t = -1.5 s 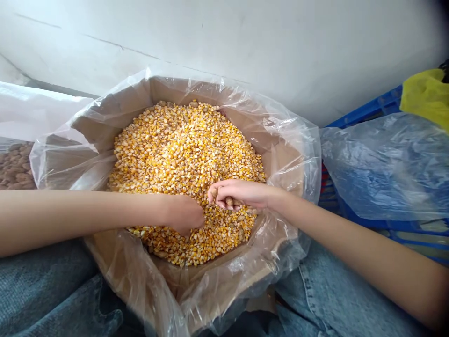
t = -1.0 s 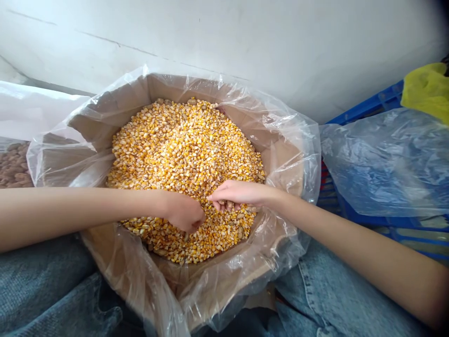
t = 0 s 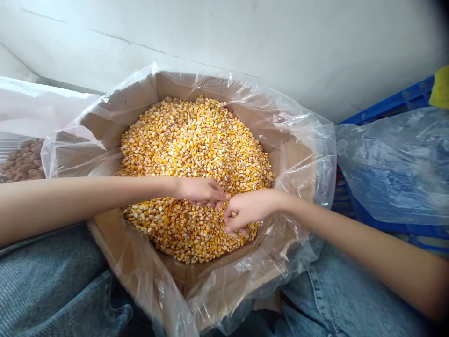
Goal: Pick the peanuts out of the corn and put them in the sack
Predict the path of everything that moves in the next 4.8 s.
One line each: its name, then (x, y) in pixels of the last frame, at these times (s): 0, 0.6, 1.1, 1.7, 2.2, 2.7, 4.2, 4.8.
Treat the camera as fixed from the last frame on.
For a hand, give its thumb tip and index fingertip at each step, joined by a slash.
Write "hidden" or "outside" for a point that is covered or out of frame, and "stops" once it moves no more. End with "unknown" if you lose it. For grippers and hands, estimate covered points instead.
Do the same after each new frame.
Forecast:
handful of peanuts: (203, 201) (205, 213) (206, 223) (213, 200) (228, 218) hidden hidden hidden
left hand: (231, 204)/(220, 213) (191, 239)/(189, 245) (234, 231)/(219, 237) (240, 188)/(225, 203) (229, 224)/(229, 224) (245, 227)/(243, 224) (229, 218)/(227, 220) (222, 214)/(214, 212)
right hand: (226, 232)/(234, 237) (243, 190)/(229, 193) (242, 208)/(244, 208) (236, 213)/(227, 207) (248, 202)/(248, 202) unknown

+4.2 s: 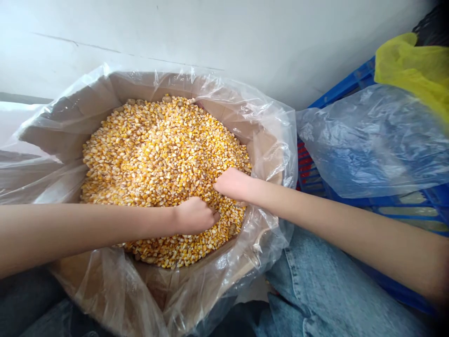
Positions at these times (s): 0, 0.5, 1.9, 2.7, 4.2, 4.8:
handful of peanuts: hidden hidden (219, 178) (224, 166) (217, 178) (216, 180)
left hand: (208, 218)/(208, 220) (196, 216)/(190, 214) outside (220, 205)/(222, 203) (178, 284)/(175, 285) (149, 259)/(144, 270)
right hand: (221, 188)/(221, 192) (222, 193)/(224, 196) (199, 167)/(210, 180) (207, 148)/(215, 164) (198, 170)/(202, 180) (198, 173)/(202, 182)

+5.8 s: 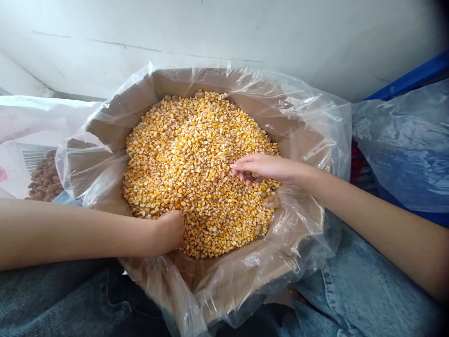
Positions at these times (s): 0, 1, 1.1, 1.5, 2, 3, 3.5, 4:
right hand: (231, 170)/(235, 177) (231, 168)/(232, 179) (231, 168)/(231, 178) (230, 168)/(232, 178) (231, 167)/(231, 179) (266, 202)/(258, 199) (254, 191)/(256, 199) (258, 195)/(255, 195)

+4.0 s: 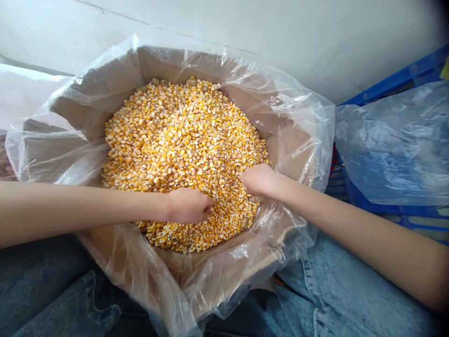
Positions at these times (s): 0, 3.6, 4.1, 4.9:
left hand: (210, 215)/(206, 216) (181, 114)/(188, 125) (184, 112)/(186, 132) (197, 150)/(200, 147)
right hand: (246, 190)/(243, 189) (214, 128)/(199, 138) (208, 137)/(199, 145) (218, 158)/(216, 154)

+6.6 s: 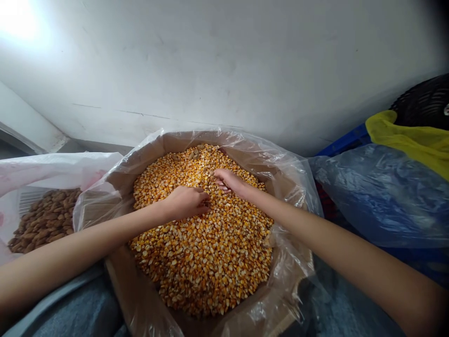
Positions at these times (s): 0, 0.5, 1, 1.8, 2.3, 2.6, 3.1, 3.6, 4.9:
handful of peanuts: (186, 182) (186, 182) (177, 172) (165, 158) (165, 156) (165, 156) (167, 161) hidden (162, 161)
handful of peanuts: (220, 183) (226, 173) (221, 169) (213, 162) (215, 158) (216, 155) (217, 151) hidden hidden
left hand: (210, 207)/(206, 204) (193, 169)/(188, 180) (193, 159)/(189, 155) (171, 147)/(170, 158) (177, 153)/(178, 156) (169, 147)/(168, 150) (171, 146)/(174, 155) (188, 165)/(187, 161) (171, 148)/(175, 147)
right hand: (215, 175)/(213, 180) (225, 160)/(220, 170) (210, 174)/(215, 173) (205, 149)/(209, 156) (189, 164)/(191, 169) (188, 178)/(189, 173) (212, 138)/(214, 146) (198, 151)/(200, 147) (207, 152)/(210, 152)

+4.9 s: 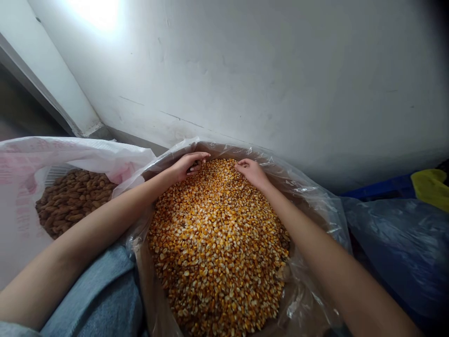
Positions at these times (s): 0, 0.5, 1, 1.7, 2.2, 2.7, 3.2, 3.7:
handful of peanuts: hidden (290, 192) (294, 189) (194, 183) hidden hidden hidden hidden
left hand: (206, 156)/(209, 155) (223, 165)/(223, 165) (258, 180)/(255, 178) (76, 179)/(86, 168) (167, 186)/(173, 176) (237, 177)/(236, 172) (201, 157)/(203, 158) (203, 160)/(205, 162)
right hand: (236, 166)/(237, 167) (283, 180)/(283, 182) (291, 175)/(291, 179) (172, 171)/(175, 174) (249, 168)/(243, 170) (254, 181)/(249, 181) (238, 169)/(229, 173) (255, 184)/(250, 184)

